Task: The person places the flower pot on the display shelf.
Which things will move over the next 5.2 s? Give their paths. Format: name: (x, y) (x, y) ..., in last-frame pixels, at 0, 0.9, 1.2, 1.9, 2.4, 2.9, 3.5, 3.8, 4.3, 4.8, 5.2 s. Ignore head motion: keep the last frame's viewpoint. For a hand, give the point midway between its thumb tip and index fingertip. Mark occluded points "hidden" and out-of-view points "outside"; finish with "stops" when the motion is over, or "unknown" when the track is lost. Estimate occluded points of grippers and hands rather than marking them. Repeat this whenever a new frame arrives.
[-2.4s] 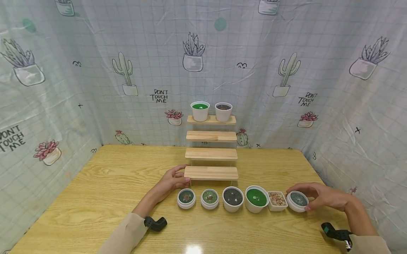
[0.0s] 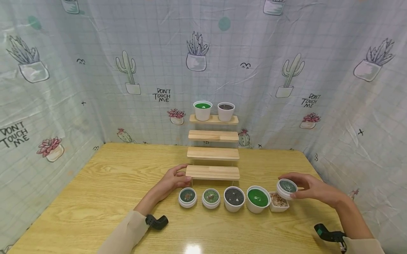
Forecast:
small round white pot with teal filling: (287, 188) (281, 182) (276, 176) (263, 166) (256, 161) (247, 153) (242, 146) (237, 142) (228, 136) (218, 131) (211, 130)
right hand: (286, 186) (278, 180) (273, 175) (260, 165) (253, 160) (245, 153) (238, 146) (234, 142) (225, 135) (216, 131) (210, 129)

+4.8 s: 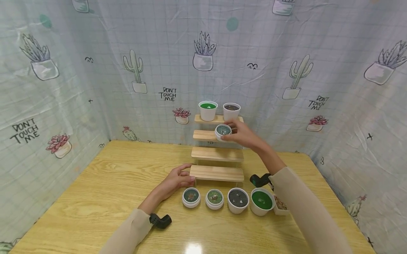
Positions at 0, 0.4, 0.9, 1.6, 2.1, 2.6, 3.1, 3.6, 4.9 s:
small round white pot with teal filling: (223, 132) (216, 130) (210, 129) (207, 129) stops
right hand: (221, 131) (215, 129) (208, 128) (207, 128) (207, 127) (207, 128) (207, 128) (216, 129) (269, 164)

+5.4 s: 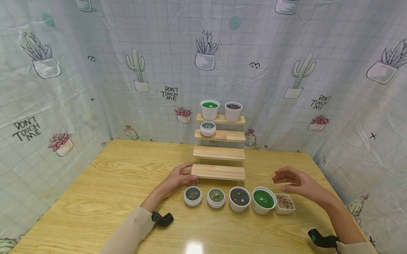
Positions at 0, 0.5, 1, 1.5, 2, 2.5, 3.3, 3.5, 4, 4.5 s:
right hand: (277, 180) (281, 189) (281, 195) (281, 198) (281, 200) (281, 203) (281, 205) (281, 204) (283, 203) (285, 200)

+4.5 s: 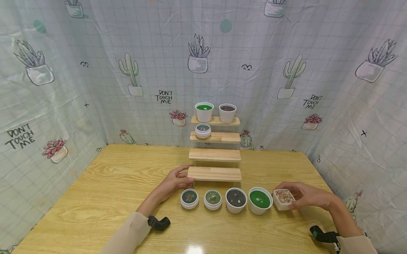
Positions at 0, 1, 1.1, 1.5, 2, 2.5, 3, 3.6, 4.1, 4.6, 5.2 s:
square white pot with pebbles: (284, 199) (284, 187) (283, 186) (282, 183) (277, 175) (274, 168) (269, 162) (260, 154) (250, 146) (243, 141) (240, 135)
right hand: (281, 200) (281, 186) (280, 184) (277, 180) (273, 174) (270, 167) (266, 161) (256, 154) (247, 145) (240, 141) (237, 134)

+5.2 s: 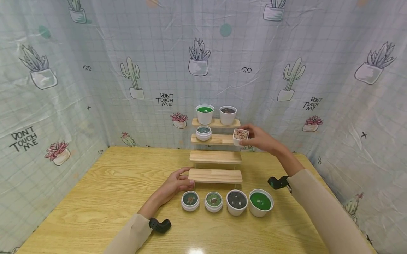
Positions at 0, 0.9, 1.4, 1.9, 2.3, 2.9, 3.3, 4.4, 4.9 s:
square white pot with pebbles: (240, 137) (234, 133) (231, 133) stops
right hand: (238, 136) (233, 131) (230, 132) (229, 132) (229, 131) (230, 131) (230, 131) (241, 140) (251, 163)

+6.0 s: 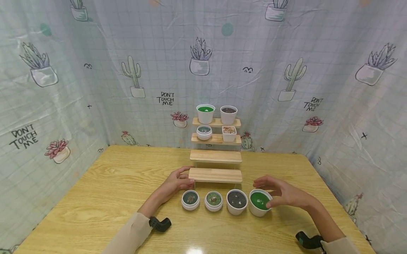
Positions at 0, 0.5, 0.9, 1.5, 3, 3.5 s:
large round white pot with green filling: (260, 202) (260, 202) (260, 202) (260, 202) (264, 193) (263, 186)
right hand: (260, 193) (262, 198) (262, 200) (259, 202) (261, 192) (260, 184)

